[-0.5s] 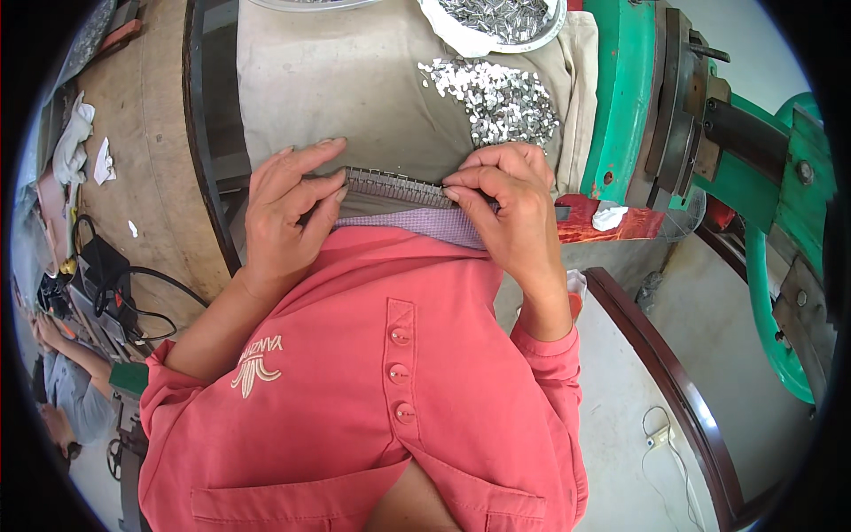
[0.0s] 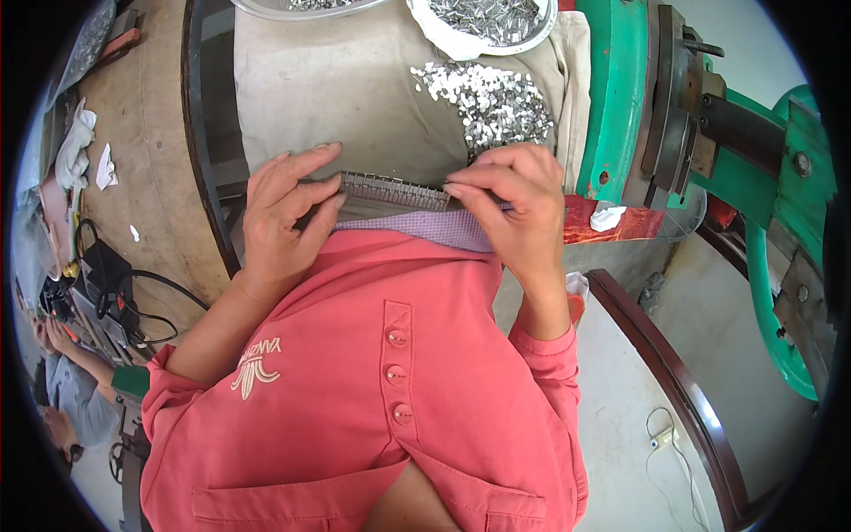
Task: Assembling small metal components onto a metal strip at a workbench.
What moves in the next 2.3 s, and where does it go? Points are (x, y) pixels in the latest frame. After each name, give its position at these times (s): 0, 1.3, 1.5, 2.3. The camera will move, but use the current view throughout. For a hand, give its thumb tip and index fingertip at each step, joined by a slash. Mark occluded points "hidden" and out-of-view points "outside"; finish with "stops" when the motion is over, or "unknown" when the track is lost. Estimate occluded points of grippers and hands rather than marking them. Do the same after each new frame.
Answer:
metal strip with row of small components: (392, 192) (425, 199) (407, 194) (417, 190)
flat dark metal bar: hidden (532, 237) (454, 206) (424, 205)
left hand: (331, 201)/(330, 186) (362, 201)/(356, 193) (365, 186)/(351, 188) (380, 191)/(359, 192)
right hand: (460, 188)/(462, 178) (530, 254)/(549, 236) (480, 230)/(494, 208) unknown

